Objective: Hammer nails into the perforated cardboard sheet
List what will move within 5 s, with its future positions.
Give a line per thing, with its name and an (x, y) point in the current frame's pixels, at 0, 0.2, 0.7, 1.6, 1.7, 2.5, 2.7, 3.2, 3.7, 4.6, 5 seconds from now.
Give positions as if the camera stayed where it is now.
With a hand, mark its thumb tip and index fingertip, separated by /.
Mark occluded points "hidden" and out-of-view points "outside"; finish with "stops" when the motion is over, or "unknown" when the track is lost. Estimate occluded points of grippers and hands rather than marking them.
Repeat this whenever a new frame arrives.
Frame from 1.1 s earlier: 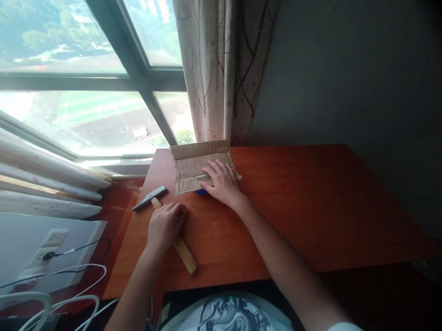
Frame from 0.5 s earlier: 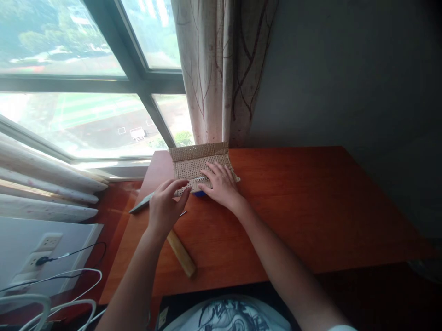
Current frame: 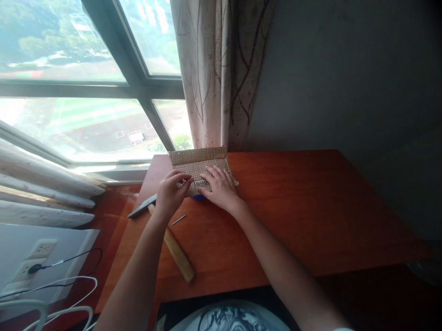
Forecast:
steel nail: (189, 180) (179, 172) (179, 217) stops
steel nail: hidden hidden hidden hidden (193, 186) (180, 194) (183, 216) stops
left hand: (192, 179)/(193, 179) (177, 172)/(178, 170) (180, 217)/(181, 218) (188, 194)/(187, 191) (194, 188)/(193, 185) (182, 198)/(178, 193) (184, 221)/(183, 219) (183, 216)/(184, 215) (183, 214)/(182, 213) (197, 182)/(200, 182) (193, 178)/(195, 176)

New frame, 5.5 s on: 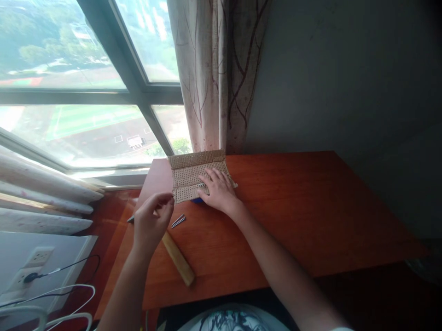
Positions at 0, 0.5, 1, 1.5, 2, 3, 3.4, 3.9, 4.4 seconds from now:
steel nail: (173, 198) (179, 216) stops
steel nail: hidden hidden hidden (198, 185) (176, 178) (181, 217) stops
left hand: (174, 201)/(172, 198) (181, 219)/(182, 218) (187, 195)/(187, 192) (199, 185)/(201, 186) (177, 182)/(176, 179) (181, 218)/(182, 218) (182, 216)/(181, 214) (183, 215)/(182, 215) (188, 197)/(187, 195)

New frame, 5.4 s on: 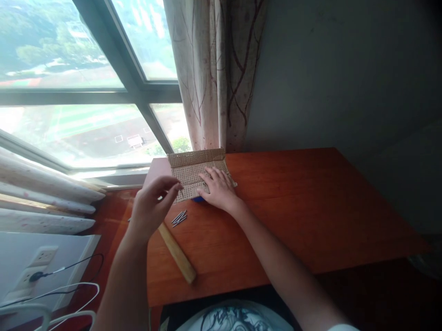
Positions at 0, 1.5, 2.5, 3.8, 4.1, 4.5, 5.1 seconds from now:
steel nail: (180, 186) hidden (185, 209) stops
steel nail: hidden (196, 187) hidden (183, 223) (183, 223) (183, 223) hidden
steel nail: hidden hidden hidden (202, 183) (202, 179) (175, 182) (179, 211)
left hand: (181, 187)/(179, 186) (195, 190)/(197, 188) unknown

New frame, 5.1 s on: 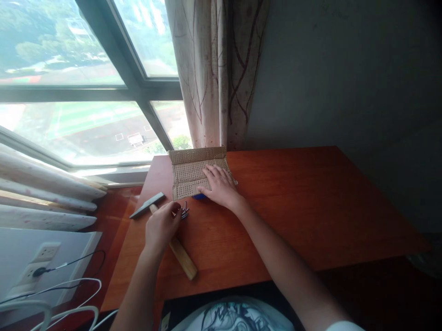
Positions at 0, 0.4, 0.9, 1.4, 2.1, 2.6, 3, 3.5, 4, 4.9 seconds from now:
perforated cardboard sheet: (200, 172) (200, 172) (200, 172) (188, 164) stops
small blue container: (199, 196) (199, 196) (199, 196) (186, 186) stops
left hand: (181, 209)/(179, 212) (180, 209)/(179, 210) (162, 211)/(160, 210) (157, 211)/(156, 210) (156, 211)/(155, 210) (162, 212)/(160, 211) (236, 216)/(237, 225) stops
right hand: (198, 186)/(203, 170) (197, 187)/(202, 170) (196, 186)/(201, 170) (182, 177)/(188, 164) (216, 170)/(213, 166) (234, 185)/(231, 193) (240, 204)/(238, 218) (237, 207)/(238, 219) stops

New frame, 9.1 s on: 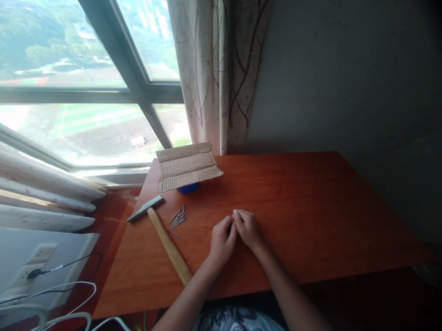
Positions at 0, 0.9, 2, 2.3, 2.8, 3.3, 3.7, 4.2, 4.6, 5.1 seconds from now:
wooden-handled hammer: (166, 241) (166, 241) (166, 241) (166, 241) (166, 241) (166, 241) (166, 241) (164, 242) (155, 259) (213, 224)
left hand: (237, 223)/(237, 231) (237, 223)/(237, 230) (237, 223)/(237, 231) (237, 222)/(237, 230) (241, 239)/(244, 227) (195, 235)/(197, 229) (163, 232)/(161, 229) (163, 218)/(153, 228) (157, 229)/(150, 233) (215, 207)/(207, 205)
right hand: (236, 211)/(236, 225) (236, 211)/(236, 225) (235, 212)/(237, 225) (235, 211)/(237, 224) (235, 211)/(237, 224) (234, 211)/(234, 222) (232, 214)/(233, 224) (231, 214)/(233, 224) (230, 214)/(233, 225) (221, 250)/(218, 226)

